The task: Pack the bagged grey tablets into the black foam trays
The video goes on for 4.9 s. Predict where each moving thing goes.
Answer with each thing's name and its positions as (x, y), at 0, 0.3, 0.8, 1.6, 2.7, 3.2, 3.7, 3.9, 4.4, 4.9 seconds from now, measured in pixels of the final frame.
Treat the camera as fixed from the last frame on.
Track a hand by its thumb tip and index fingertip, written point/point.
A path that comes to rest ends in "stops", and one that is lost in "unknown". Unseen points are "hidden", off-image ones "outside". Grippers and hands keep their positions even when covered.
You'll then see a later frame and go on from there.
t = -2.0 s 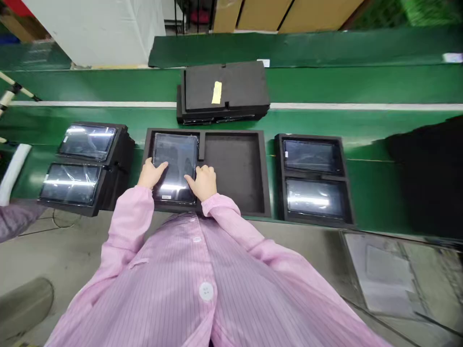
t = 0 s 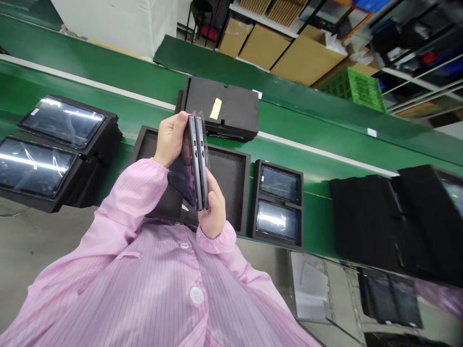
bagged grey tablet: (192, 162) (197, 161) (189, 169) (182, 171) (188, 174) (193, 181) (166, 160) (169, 164) (172, 157) (167, 156)
bagged grey tablet: (202, 161) (208, 161) (198, 168) (191, 170) (198, 175) (206, 182) (172, 159) (177, 164) (180, 157) (175, 156)
left hand: (186, 110)/(191, 132) (191, 107)/(194, 132) (178, 105)/(193, 134) (177, 104)/(190, 136) (185, 108)/(197, 141) (177, 135)/(186, 138) unknown
right hand: (210, 191)/(196, 165) (216, 188)/(202, 164) (203, 198)/(197, 170) (196, 199)/(194, 173) (203, 204)/(196, 176) (180, 208)/(192, 171) (165, 213)/(175, 181) (159, 212)/(172, 179) (156, 217)/(172, 176) (156, 219)/(169, 176)

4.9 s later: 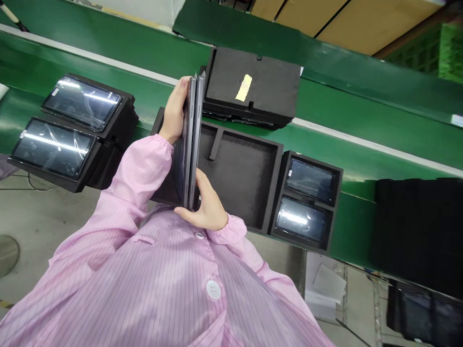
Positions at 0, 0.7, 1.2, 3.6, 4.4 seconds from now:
bagged grey tablet: (187, 143) (188, 140) (190, 149) (209, 171) (201, 165)
bagged grey tablet: (196, 143) (197, 139) (200, 149) (222, 172) (212, 166)
left hand: (182, 77)/(197, 89) (184, 74)/(198, 89) (186, 83)/(200, 95) (206, 109)/(214, 129) (194, 101)/(203, 124)
right hand: (173, 210)/(188, 165) (182, 202)/(189, 164) (184, 187)/(190, 171) (182, 205)/(202, 163) (214, 200)/(212, 165)

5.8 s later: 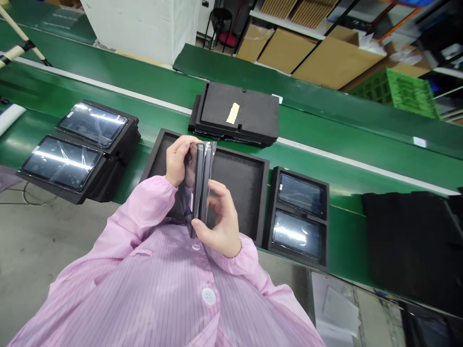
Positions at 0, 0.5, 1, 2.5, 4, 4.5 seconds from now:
bagged grey tablet: (195, 188) (198, 180) (193, 160) (207, 186) (184, 169) (196, 175)
bagged grey tablet: (205, 188) (207, 177) (201, 160) (217, 189) (187, 167) (196, 170)
left hand: (186, 139)/(195, 145) (189, 108)/(197, 127) (192, 102)/(200, 114) (229, 163)/(223, 145) (169, 179)/(169, 170) (187, 202)/(186, 190)
right hand: (191, 219)/(203, 185) (198, 223)/(200, 189) (183, 215)/(194, 177) (216, 175)/(219, 155) (205, 159)/(202, 163) (213, 177)/(209, 180)

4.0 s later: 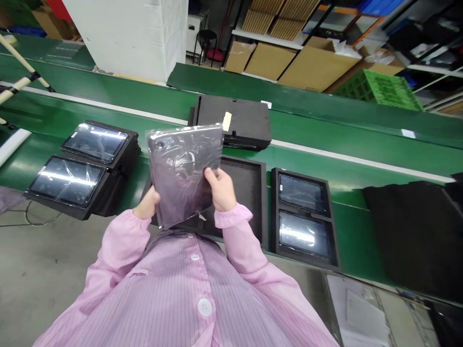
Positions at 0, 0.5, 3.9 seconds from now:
bagged grey tablet: (184, 177) (199, 185) (206, 186)
bagged grey tablet: (187, 175) (196, 177) (233, 180)
left hand: (171, 188)/(171, 180) (191, 209)/(189, 198) (170, 204)/(177, 186)
right hand: (203, 167)/(201, 170) (213, 183)/(209, 187) (205, 191)/(204, 187)

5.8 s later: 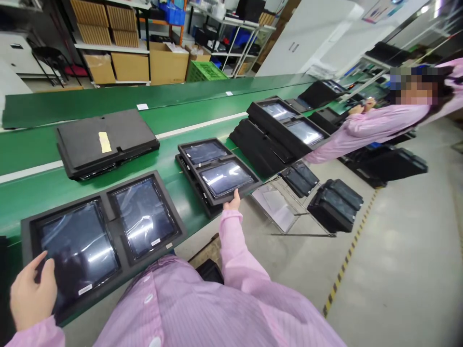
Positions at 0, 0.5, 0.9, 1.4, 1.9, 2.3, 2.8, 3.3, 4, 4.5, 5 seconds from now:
bagged grey tablet: (205, 152) (204, 162) stops
bagged grey tablet: (226, 178) (222, 190) stops
black foam tray: (216, 167) (212, 176) stops
left hand: (56, 259)/(49, 245) (60, 282)/(33, 264) (59, 273)/(35, 268) (75, 301)/(71, 291) (89, 304)/(89, 291) (86, 302)/(92, 289) (87, 302)/(90, 290) (88, 300)/(91, 287) (135, 254)/(120, 237) (137, 252)/(111, 239) (137, 251)/(109, 238)
right hand: (236, 187)/(230, 186) (229, 197)/(228, 198) (227, 197)/(229, 198) (123, 197)/(123, 193) (95, 211)/(99, 204) (84, 228)/(85, 231) outside (75, 259)/(71, 256) (150, 185)/(153, 184) (74, 340)/(75, 345) (131, 217)/(126, 216)

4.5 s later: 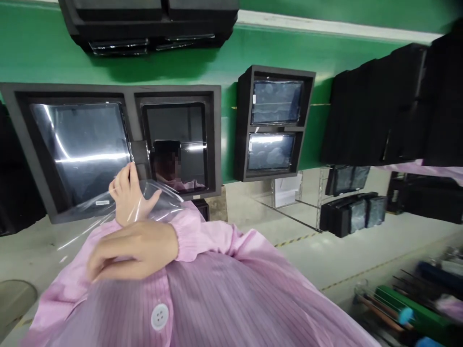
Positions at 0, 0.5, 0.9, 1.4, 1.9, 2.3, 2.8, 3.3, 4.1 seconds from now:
bagged grey tablet: (85, 154) (85, 154) (93, 158) (89, 162) (75, 174) (55, 149) outside outside (70, 178)
bagged grey tablet: (176, 147) (176, 147) (177, 151) (169, 159) (88, 162) (70, 136) (40, 225) (20, 215) (70, 174)
left hand: (159, 188)/(131, 162) (161, 187)/(129, 161) (105, 176)/(58, 166) (69, 164)/(70, 166) unknown
right hand: (94, 278)/(96, 281) (187, 172)/(181, 171) (187, 175)/(200, 155) (183, 164)/(191, 164) (107, 169)/(117, 161) (103, 154)/(114, 127) (40, 250)/(58, 209) (45, 282)/(1, 236) (99, 236)/(100, 207)

